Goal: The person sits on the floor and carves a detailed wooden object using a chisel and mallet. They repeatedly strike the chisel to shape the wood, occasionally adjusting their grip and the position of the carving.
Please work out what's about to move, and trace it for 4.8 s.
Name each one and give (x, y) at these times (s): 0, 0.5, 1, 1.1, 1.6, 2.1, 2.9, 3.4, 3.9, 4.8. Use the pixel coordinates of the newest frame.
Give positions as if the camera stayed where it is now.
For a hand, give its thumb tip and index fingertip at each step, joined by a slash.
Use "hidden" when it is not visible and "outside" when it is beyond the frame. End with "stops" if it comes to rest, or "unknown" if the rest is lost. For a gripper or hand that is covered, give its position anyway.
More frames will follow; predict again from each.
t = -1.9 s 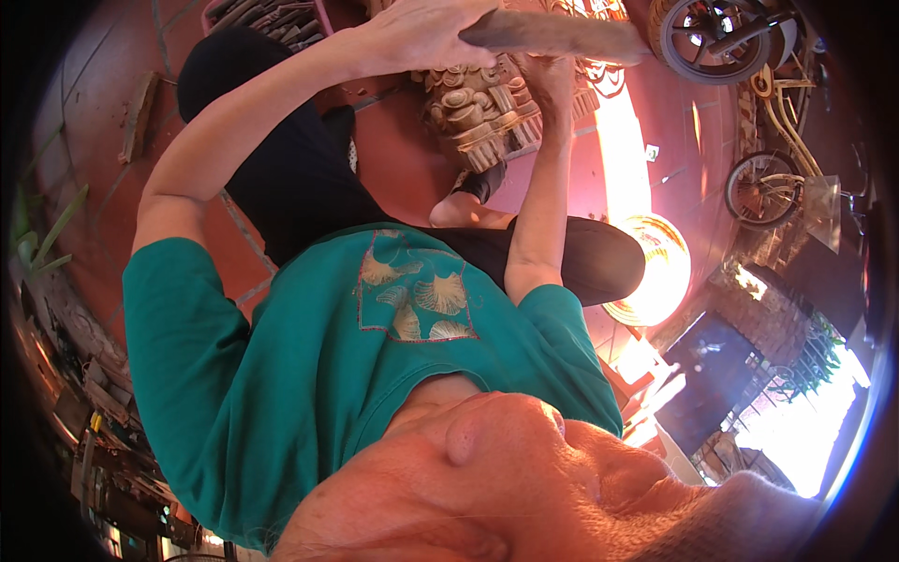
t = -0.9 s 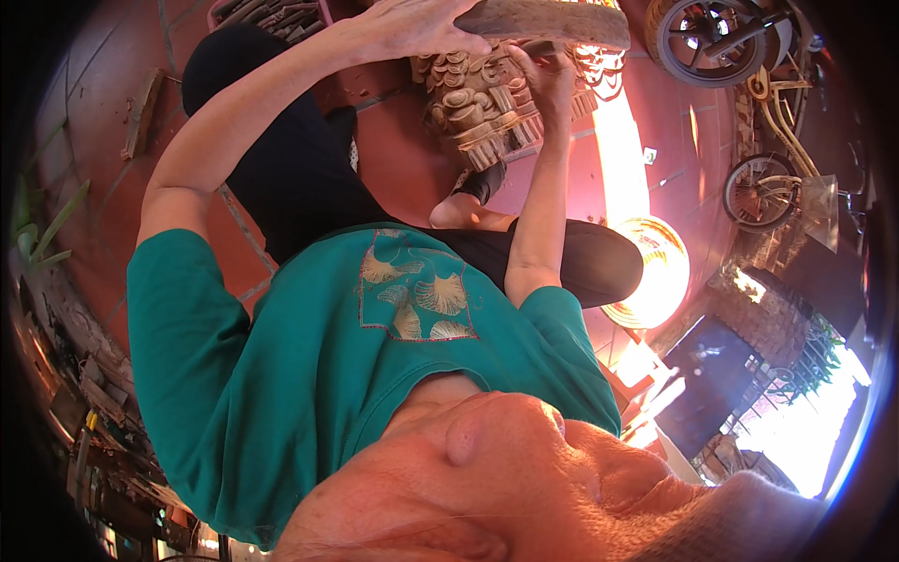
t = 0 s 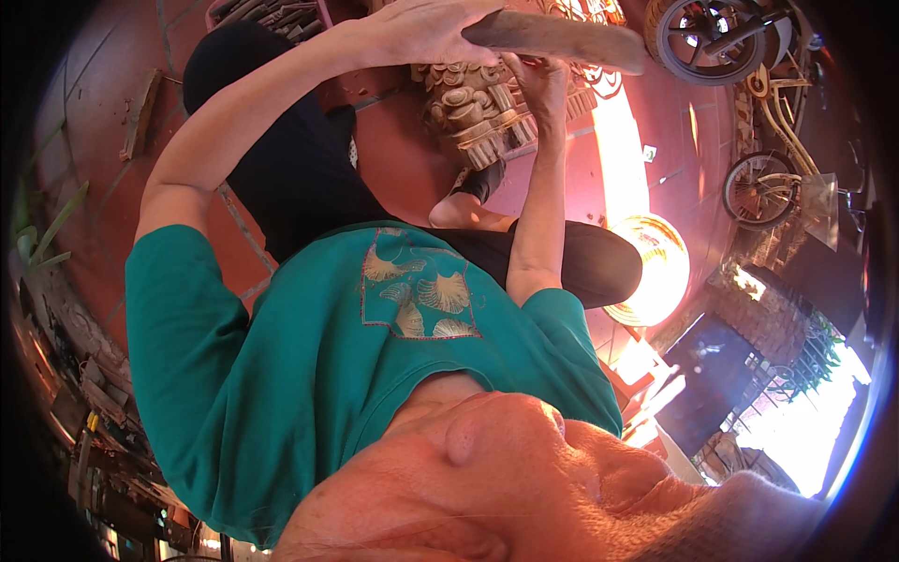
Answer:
long wooden mallet stick: (485, 31) (474, 33) (479, 15) (478, 16) (471, 10) (468, 5) (456, 5) (443, 3) (447, 14) (412, 35)
wood-handled chisel: (531, 60) (528, 60) (551, 46) (542, 43) (520, 38) (512, 32) (507, 26) (497, 22) (495, 31) (476, 24)
left hand: (484, 59)/(479, 8) (475, 58)/(470, 10) (486, 44)/outside (487, 44)/outside (477, 41)/outside (480, 35)/outside (471, 30)/outside (475, 24)/outside (464, 41)/outside (457, 48)/(432, 30)
right hand: (502, 52)/(509, 46) (503, 51)/(508, 43) (519, 40)/(529, 36) (512, 37)/(525, 32) (489, 32)/(501, 24) (480, 29)/(499, 23) (479, 30)/(500, 24) (471, 31)/(491, 27) (469, 33)/(488, 29) (454, 41)/(477, 31)

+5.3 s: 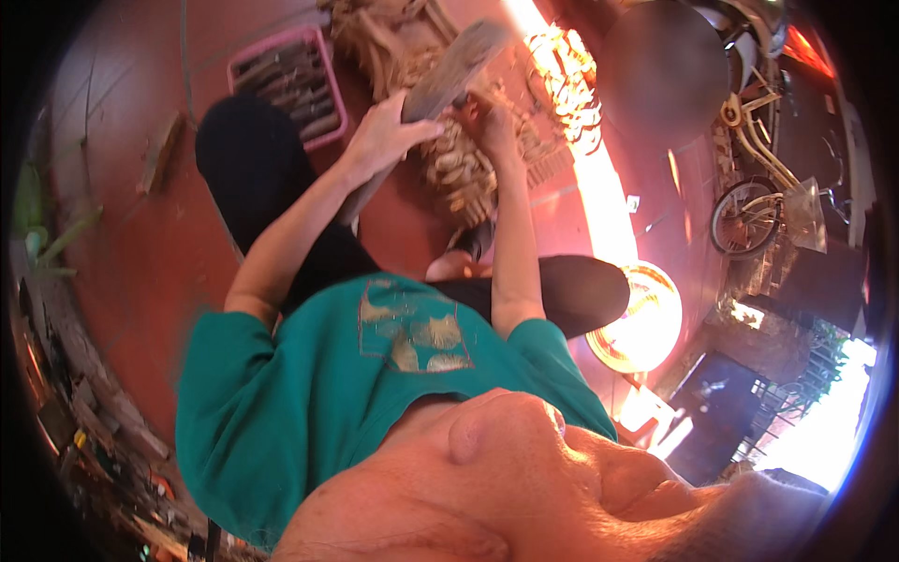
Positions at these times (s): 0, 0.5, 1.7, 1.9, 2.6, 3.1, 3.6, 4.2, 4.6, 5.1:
long wooden mallet stick: (419, 108) (425, 99) (406, 104) (415, 105) (417, 114) (414, 111) (395, 99) (403, 101) (407, 102) (432, 80)
wood-handled chisel: (465, 104) (464, 98) (491, 98) (484, 95) (463, 106) (493, 97) (530, 109) (503, 97) (496, 97) (484, 94)
left hand: (441, 126)/(428, 108) (443, 120)/(430, 103) (437, 107)/(421, 104) (445, 112)/(430, 107) (443, 130)/(422, 112) (440, 130)/(420, 115) (429, 105)/(414, 103) (434, 109)/(419, 104) (437, 113)/(420, 107) (453, 98)/(435, 57)
right hand: (443, 113)/(458, 96) (445, 109)/(467, 101) (466, 111)/(481, 100) (460, 112)/(473, 99) (448, 120)/(459, 101) (475, 108)/(486, 98) (510, 94)/(519, 99) (479, 98)/(486, 95) (475, 94)/(483, 93) (459, 95)/(469, 94)

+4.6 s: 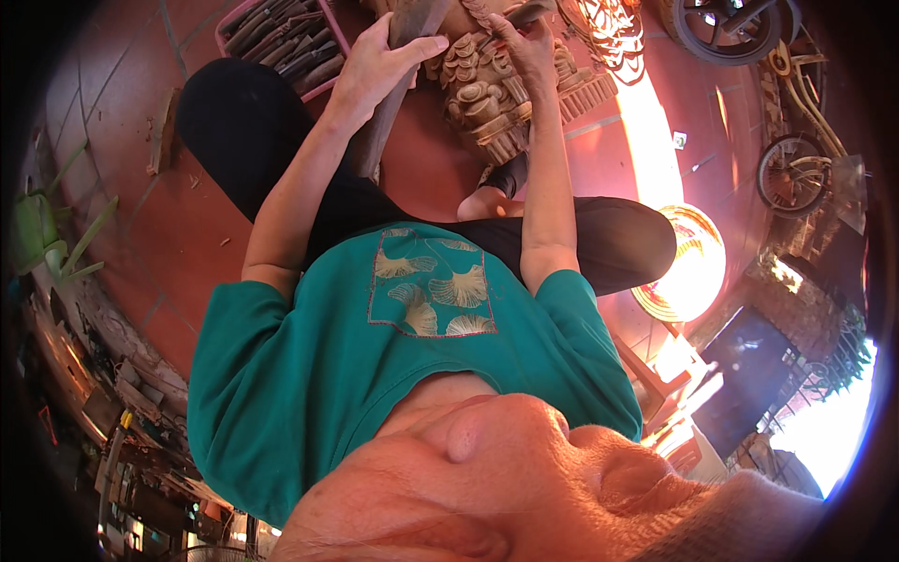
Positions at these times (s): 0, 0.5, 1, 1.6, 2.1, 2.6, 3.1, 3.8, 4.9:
long wooden mallet stick: (406, 34) (431, 6) (445, 12) (402, 14) (402, 12) (411, 9) (406, 9) (406, 2) outside
wood-handled chisel: (517, 20) (501, 16) (506, 26) (543, 12) (515, 5) (499, 4) (500, 9) (508, 20) (509, 17)
left hand: (442, 43)/(423, 38) (459, 23)/outside (464, 37)/outside (452, 15)/outside (451, 15)/outside (453, 14)/outside (451, 15)/outside (450, 6)/outside (450, 9)/outside
right hand: (492, 17)/(501, 16) (472, 20)/(485, 18) (476, 23)/(483, 17) (521, 4)/(524, 2) (493, 2)/(491, 1) (477, 3)/(489, 1) (473, 14)/(480, 8) (484, 22)/(488, 15) (486, 17)/(495, 14)

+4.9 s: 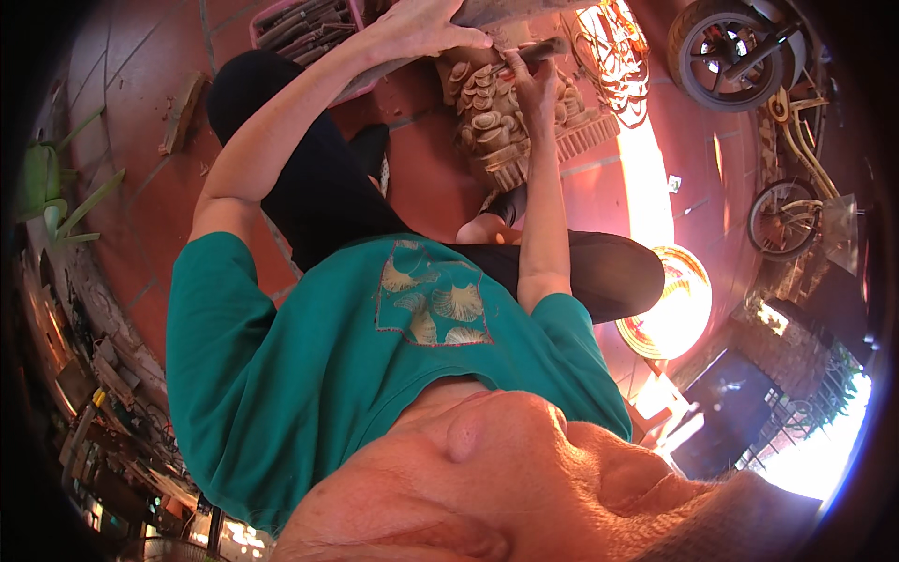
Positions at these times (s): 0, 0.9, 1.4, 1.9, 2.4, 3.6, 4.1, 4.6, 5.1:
long wooden mallet stick: (464, 15) (465, 21) (471, 32) (465, 26) (446, 11) (423, 48) (431, 53) (431, 55) (442, 65)
wood-handled chisel: (530, 53) (517, 51) (525, 52) (523, 50) (521, 50) (508, 45) (502, 48) (498, 48) (492, 52)
left hand: (481, 39)/(454, 6) (489, 49)/(455, 20) (494, 55)/(466, 22) (495, 51)/(465, 23) (484, 20)/(470, 12) (453, 61)/(441, 53) (465, 67)/(451, 55) (468, 71)/(450, 55) (473, 90)/(449, 61)
right hand: (509, 51)/(517, 49) (492, 53)/(503, 47) (501, 53)/(510, 44) (501, 54)/(508, 43) (496, 53)/(507, 50) (485, 56)/(498, 48) (482, 60)/(493, 46) (481, 62)/(491, 52) (475, 63)/(495, 56)

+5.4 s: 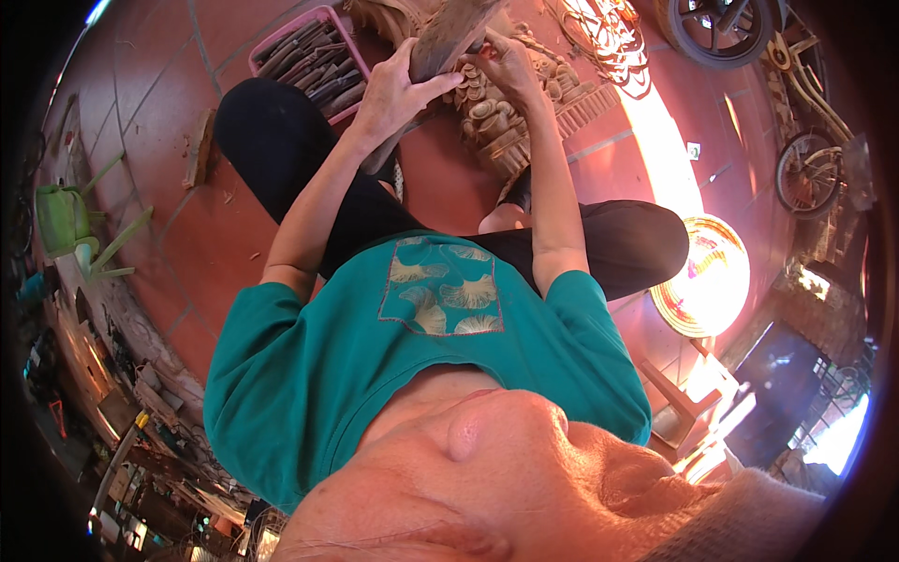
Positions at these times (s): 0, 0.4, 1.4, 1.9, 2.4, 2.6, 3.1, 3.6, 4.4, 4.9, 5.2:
long wooden mallet stick: (426, 62) (425, 67) (424, 85) (404, 80) (401, 78) (396, 73) (368, 112) (369, 131) (382, 138) stops
wood-handled chisel: (476, 44) (467, 52) (466, 52) (481, 42) (466, 27) (441, 14) (425, 48) (408, 71) stops
left hand: (461, 79)/(434, 50) (456, 83)/(434, 66) (454, 97)/(436, 84) (435, 81)/(420, 76) (430, 75)/(417, 74) (424, 72)/(412, 70) (393, 96)/(379, 94) (401, 125)/(381, 123) (410, 133)/(396, 131) stops
right hand: (459, 57)/(478, 48) (453, 63)/(471, 50) (450, 66)/(461, 46) (454, 52)/(477, 39) (447, 45)/(462, 28) (441, 31)/(451, 11) (435, 68)/(433, 45) (422, 79)/(417, 62) (426, 79)/(406, 62) (427, 76)/(399, 58) (424, 75)/(395, 57)

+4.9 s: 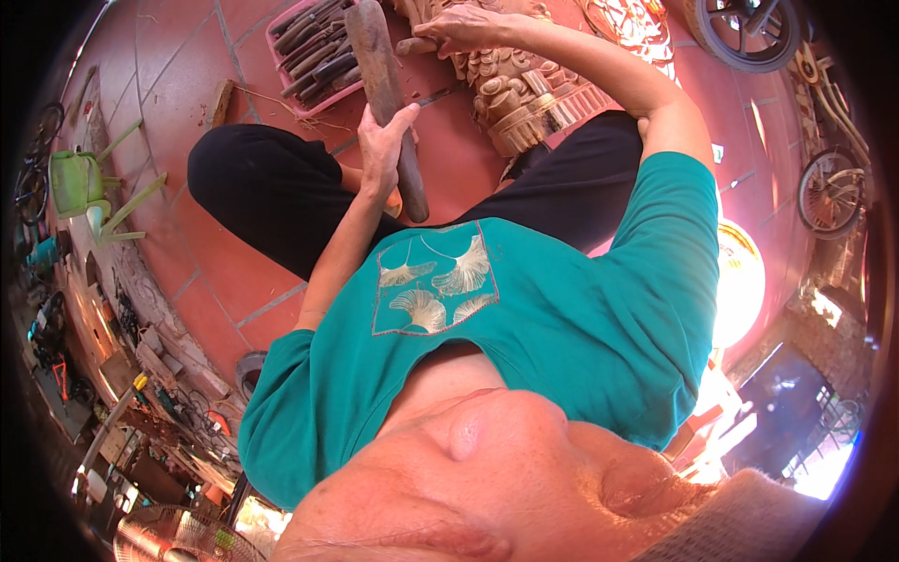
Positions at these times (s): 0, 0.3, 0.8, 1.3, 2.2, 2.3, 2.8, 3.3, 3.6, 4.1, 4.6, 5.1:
long wooden mallet stick: (386, 107) (390, 106) (388, 106) (379, 101) (395, 105) (395, 101) (395, 101) (408, 103) (409, 101) (407, 102) stops
wood-handled chisel: (424, 45) (424, 43) (423, 39) (422, 44) (429, 43) (437, 29) (440, 26) (443, 30) (446, 28) (456, 15) (443, 31) (441, 36)
left hand: (415, 104)/(400, 102) (417, 104)/(402, 104) (415, 103)/(402, 103) (412, 98)/(401, 96) (419, 103)/(408, 105) (419, 103)/(409, 104) (422, 104)/(411, 106) stops
right hand: (440, 51)/(412, 33) (437, 50)/(409, 32) (439, 50)/(416, 32) (439, 52)/(413, 35) (444, 50)/(424, 33) (445, 43)/(427, 26) (443, 31)/(421, 25) (451, 33)/(447, 27) (453, 36)/(446, 27) (462, 30)/(451, 11) (447, 46)/(427, 20) (447, 51)/(423, 22)

